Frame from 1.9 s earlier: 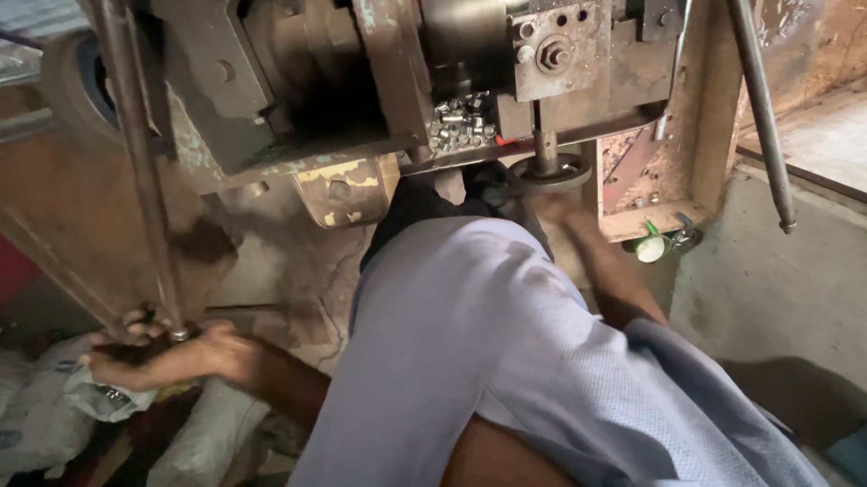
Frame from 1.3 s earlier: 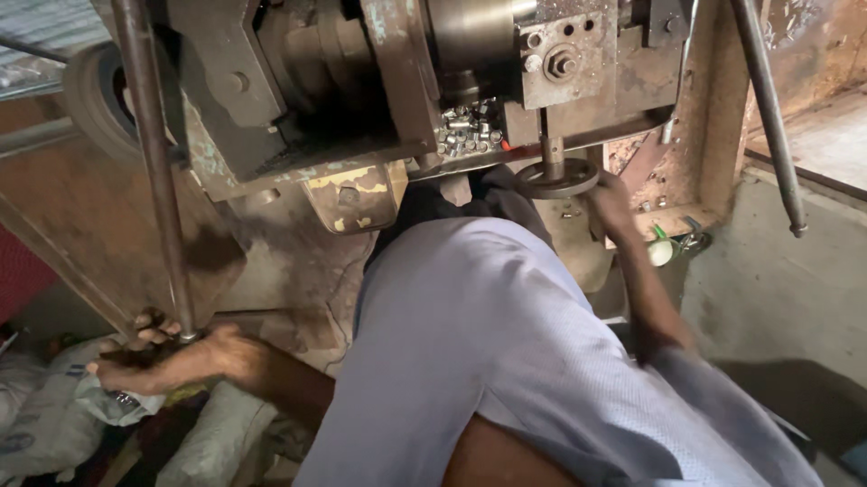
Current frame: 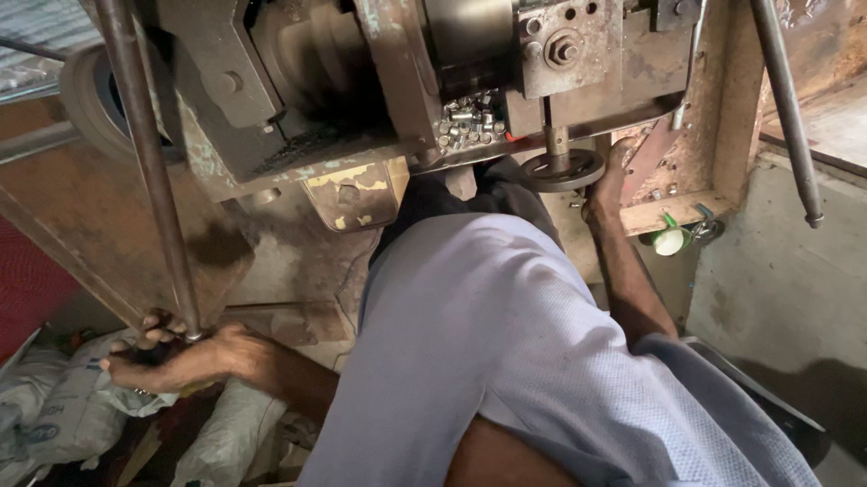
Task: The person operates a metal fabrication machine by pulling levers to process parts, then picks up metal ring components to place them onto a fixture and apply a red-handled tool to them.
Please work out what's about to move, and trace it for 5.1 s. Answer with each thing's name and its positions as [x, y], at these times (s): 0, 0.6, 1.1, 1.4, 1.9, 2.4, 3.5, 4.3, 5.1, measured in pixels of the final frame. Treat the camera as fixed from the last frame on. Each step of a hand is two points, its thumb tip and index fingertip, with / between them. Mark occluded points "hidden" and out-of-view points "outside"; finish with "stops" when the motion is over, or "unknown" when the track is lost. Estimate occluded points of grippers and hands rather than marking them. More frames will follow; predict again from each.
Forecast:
left hand: [109, 370]/[120, 339] [101, 364]/[115, 335] [174, 358]/[131, 344] [95, 374]/[109, 339] [94, 370]/[118, 334] [101, 381]/[113, 336] [103, 368]/[125, 339] [113, 373]/[115, 339] [108, 381]/[122, 339]
right hand: [629, 145]/[587, 142] [577, 170]/[570, 162] [550, 168]/[553, 162] [568, 187]/[559, 193] [615, 155]/[579, 168] [625, 144]/[579, 149] [541, 207]/[538, 208] [531, 185]/[523, 182] [626, 146]/[581, 153]

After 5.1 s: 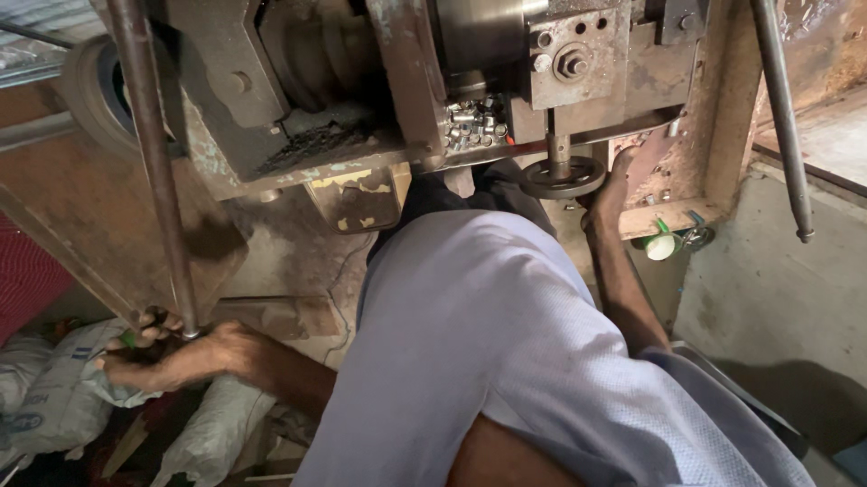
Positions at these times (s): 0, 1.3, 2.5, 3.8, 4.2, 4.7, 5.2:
left hand: [107, 376]/[122, 334] [150, 347]/[104, 345] [93, 363]/[120, 338] [90, 368]/[119, 346] [119, 376]/[124, 343] [96, 363]/[114, 330] [99, 362]/[122, 336]
right hand: [632, 155]/[586, 160] [544, 194]/[540, 192] [631, 166]/[589, 173] [564, 204]/[550, 211] [545, 178]/[544, 174] [538, 197]/[538, 194] [632, 163]/[590, 179]

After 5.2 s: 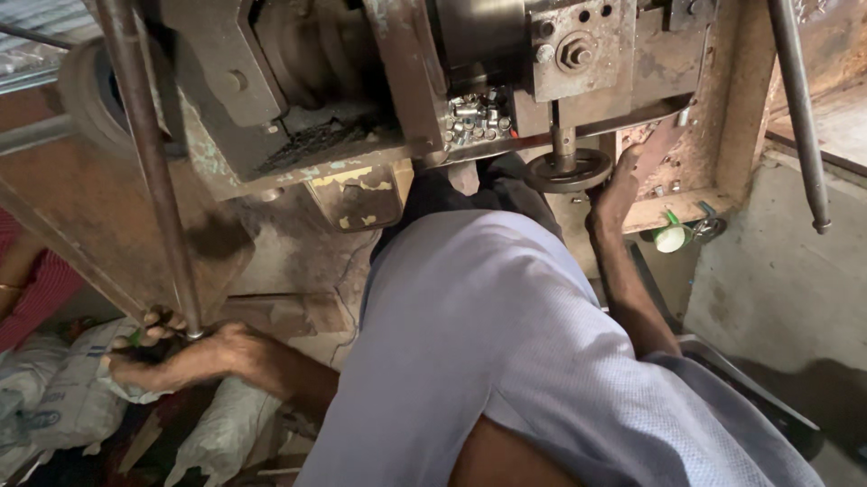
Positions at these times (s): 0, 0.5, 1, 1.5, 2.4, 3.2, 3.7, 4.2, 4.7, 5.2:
left hand: [108, 365]/[129, 338] [106, 373]/[123, 344] [122, 369]/[131, 341] [116, 368]/[135, 344] [108, 375]/[109, 347] [113, 373]/[128, 348] [120, 371]/[132, 339] [108, 371]/[131, 341] [108, 368]/[121, 340] [111, 369]/[120, 338]
right hand: [638, 152]/[595, 169] [635, 141]/[587, 145] [537, 180]/[537, 205] [536, 181]/[537, 171] [544, 194]/[544, 196] [629, 140]/[581, 145] [598, 153]/[579, 184] [544, 206]/[544, 206] [527, 200]/[530, 193] [579, 191]/[560, 190]

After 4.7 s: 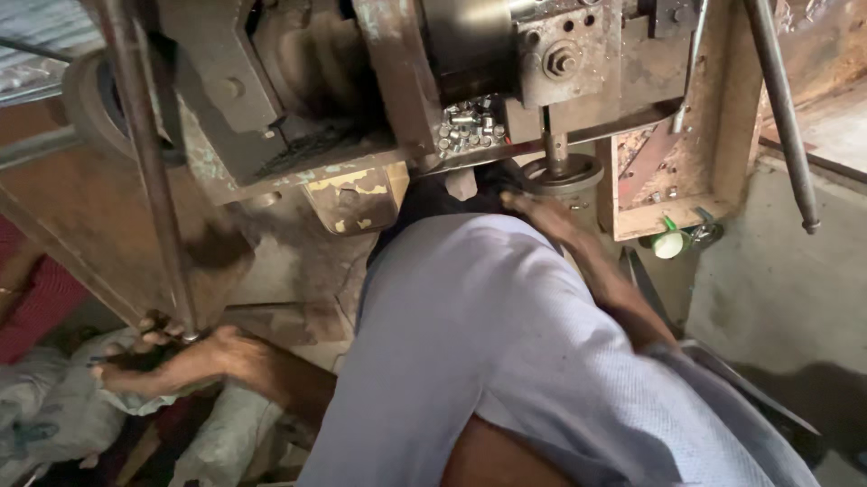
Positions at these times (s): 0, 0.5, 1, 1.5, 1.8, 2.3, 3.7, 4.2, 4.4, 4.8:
long steel lever with knob end: [153, 168] [159, 171] [161, 172] [159, 170] [152, 171] [154, 179] [162, 177] [164, 177] [171, 176] [161, 173]
left hand: [102, 374]/[115, 346] [105, 375]/[115, 344] [104, 368]/[125, 339] [104, 368]/[126, 342] [106, 374]/[126, 346] [116, 381]/[128, 351] [117, 385]/[133, 342] [113, 372]/[148, 353] [128, 373]/[141, 342] [237, 336]/[138, 362]
right hand: [523, 206]/[526, 199] [573, 197]/[555, 197] [636, 160]/[590, 167] [630, 154]/[578, 168] [513, 190]/[524, 204] [535, 189]/[528, 178] [643, 154]/[596, 162] [644, 149]/[585, 157] [605, 170]/[577, 182] [578, 201]/[563, 203]

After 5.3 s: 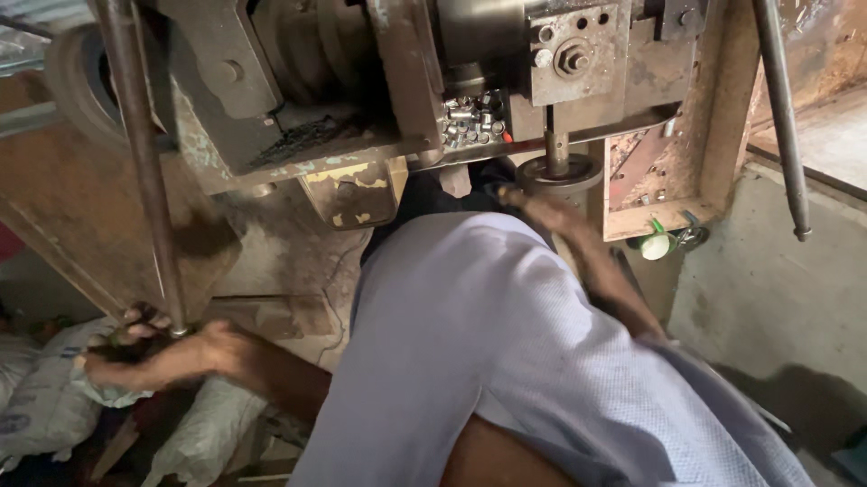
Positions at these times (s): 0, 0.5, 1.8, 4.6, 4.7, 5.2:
long steel lever with knob end: [146, 166] [149, 167] [156, 170] [96, 148] [95, 149] [89, 153]
metal handwheel: [559, 173] [560, 176] [567, 168] [458, 158] stops
shiny metal ring: hidden hidden hidden hidden outside [494, 167]
left hand: [190, 344]/[96, 360] [90, 373]/[103, 336] [112, 369]/[131, 342] [190, 247]/[194, 238] [188, 247]/[191, 237] [183, 220]/[172, 194]
right hand: [523, 203]/[524, 195] [547, 205]/[540, 210] [528, 183]/[533, 196] outside outside [491, 160]/[473, 145]

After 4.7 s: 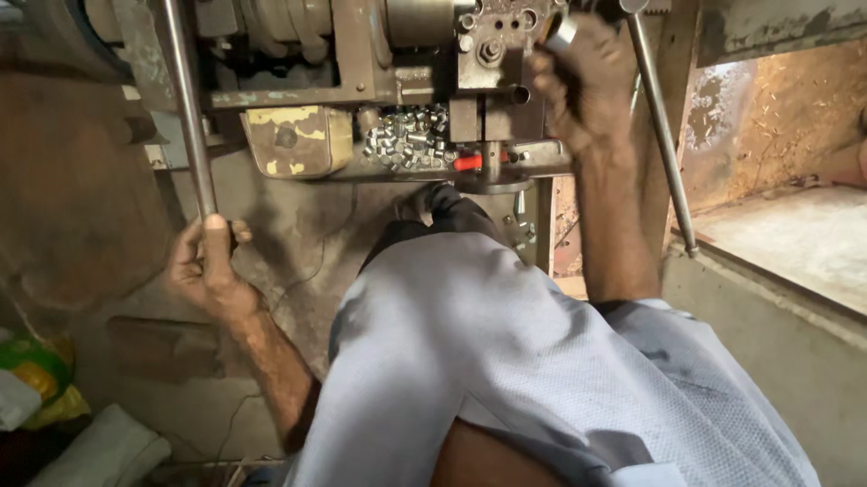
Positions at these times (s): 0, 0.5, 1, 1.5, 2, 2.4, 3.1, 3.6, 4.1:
long steel lever with knob end: [188, 106] [189, 104] [167, 119] [127, 221] stops
shiny metal ring: [562, 31] [503, 187] [467, 200] [424, 196] [404, 217] [406, 214] [414, 209] [420, 203] [406, 211]
left hand: [212, 221]/[215, 214] [218, 194]/[211, 172] [205, 164]/[195, 132] [415, 265]/[373, 184] [406, 236]/[403, 198] [390, 230]/[408, 191] [406, 223]/[413, 192] [418, 228]/[431, 223] [403, 226]/[402, 214]
right hand: [569, 32]/[561, 38] [501, 181]/[489, 167] [466, 198]/[458, 182] [435, 192]/[435, 177] [432, 219]/[432, 195] [444, 230]/[470, 212] [418, 226]/[424, 215] [425, 207]/[439, 206] [405, 233]/[416, 195]

